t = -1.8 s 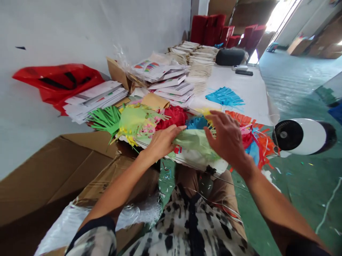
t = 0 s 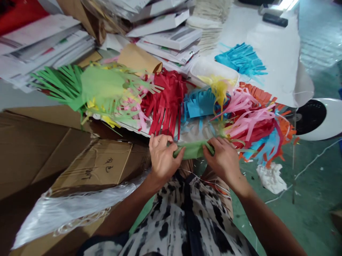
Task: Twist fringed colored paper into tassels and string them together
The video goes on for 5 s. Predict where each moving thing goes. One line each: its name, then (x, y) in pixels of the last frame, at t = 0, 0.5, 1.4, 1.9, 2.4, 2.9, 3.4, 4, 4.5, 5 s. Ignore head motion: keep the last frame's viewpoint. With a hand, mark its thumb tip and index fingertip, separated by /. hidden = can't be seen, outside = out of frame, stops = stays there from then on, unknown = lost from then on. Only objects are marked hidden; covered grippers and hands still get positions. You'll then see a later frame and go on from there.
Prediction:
light green fringed tissue sheet: (193, 149) (201, 148) (194, 148) (198, 149) (200, 148) (197, 147) (198, 148) stops
left hand: (184, 147)/(177, 152) (190, 165)/(202, 156) (164, 149)/(174, 144) (188, 157)/(194, 155) (189, 148)/(189, 146) (186, 143)/(181, 143) (178, 150)/(193, 152) (195, 150)/(198, 150) (192, 143)/(186, 142) (189, 146)/(199, 149)
right hand: (206, 145)/(208, 149) (230, 145)/(227, 136) (205, 163)/(203, 156) (205, 162)/(204, 157) (211, 154)/(211, 156) (212, 150)/(215, 154) (215, 158)/(206, 153) (214, 157)/(210, 153) (213, 150)/(213, 153) (212, 155)/(203, 149)

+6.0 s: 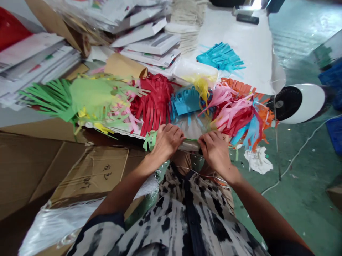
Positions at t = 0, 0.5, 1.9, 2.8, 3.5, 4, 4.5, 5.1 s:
light green fringed tissue sheet: (191, 141) (192, 140) (174, 141) (157, 130) (153, 137) (166, 144) (167, 151) (167, 160)
left hand: (185, 136)/(183, 137) (181, 140)/(190, 139) (170, 123)/(168, 126) (155, 98)/(154, 102) (164, 126)/(164, 121) (181, 138)/(185, 137) (187, 142)/(189, 143) (188, 143)/(186, 142)
right hand: (199, 139)/(201, 142) (202, 139)/(199, 139) (171, 118)/(170, 121) (183, 67)/(182, 71) (168, 122)/(168, 124) (188, 134)/(190, 139) (193, 139)/(195, 145) (190, 141)/(192, 140)

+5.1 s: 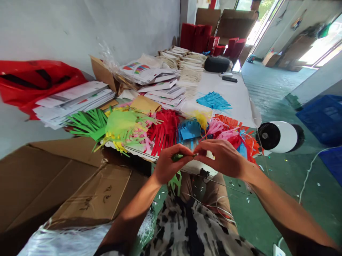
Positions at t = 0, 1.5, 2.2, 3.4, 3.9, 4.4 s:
light green fringed tissue sheet: (176, 174) (181, 153) (181, 133) (188, 132) stops
light green fringed tissue sheet: (123, 123) (123, 123) (130, 123) (195, 158) (190, 159) (187, 161)
left hand: (194, 158)/(192, 157) (180, 158)/(179, 165) (118, 117)/(118, 118) (183, 170)/(185, 169) (183, 165)/(182, 164) (178, 159)/(178, 157)
right hand: (196, 157)/(197, 156) (192, 131)/(195, 135) (188, 124)/(185, 114) (224, 165)/(225, 151) (200, 164)/(202, 170) (195, 158)/(202, 163)

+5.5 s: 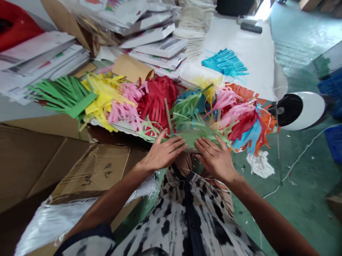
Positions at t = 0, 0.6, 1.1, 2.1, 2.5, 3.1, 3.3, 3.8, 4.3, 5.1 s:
light green fringed tissue sheet: (191, 139) (191, 143) (188, 142) (192, 145) (191, 146) (190, 144) (189, 144) (192, 146) (190, 146) (189, 150)
left hand: (176, 153)/(189, 150) (180, 149)/(183, 149) (178, 140)/(175, 143) (182, 154)/(190, 151) (183, 149)/(184, 148) (181, 144)/(178, 144) (181, 143)/(176, 143) (177, 151)/(188, 150) (181, 151)/(185, 149) (180, 151)/(183, 151)
right hand: (198, 154)/(193, 145) (201, 152)/(197, 150) (200, 142)/(203, 146) (198, 156)/(195, 151) (198, 154)/(197, 151) (200, 146)/(203, 150) (200, 145)/(203, 149) (208, 154)/(201, 149) (196, 153)/(194, 151) (195, 154)/(195, 154)

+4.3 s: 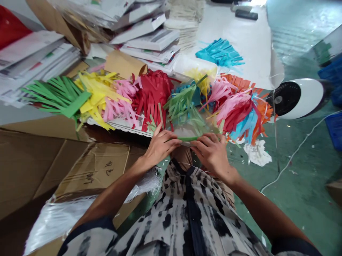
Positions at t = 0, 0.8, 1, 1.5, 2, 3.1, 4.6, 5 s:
light green fringed tissue sheet: (186, 139) (185, 143) (185, 143) (186, 143) (186, 142) (183, 171) (144, 120) (155, 124)
left hand: (178, 144)/(182, 143) (177, 144)/(180, 145) (178, 144)/(179, 145) (179, 143)/(176, 144) (179, 141)/(180, 140) (202, 154)/(195, 149) (161, 111)/(163, 111) (160, 94)/(161, 102)
right hand: (193, 146)/(191, 143) (192, 147)/(192, 146) (194, 146)/(194, 147) (195, 144)/(197, 146) (197, 143)/(196, 142) (203, 141)/(195, 140) (181, 68)/(181, 69) (180, 58)/(179, 58)

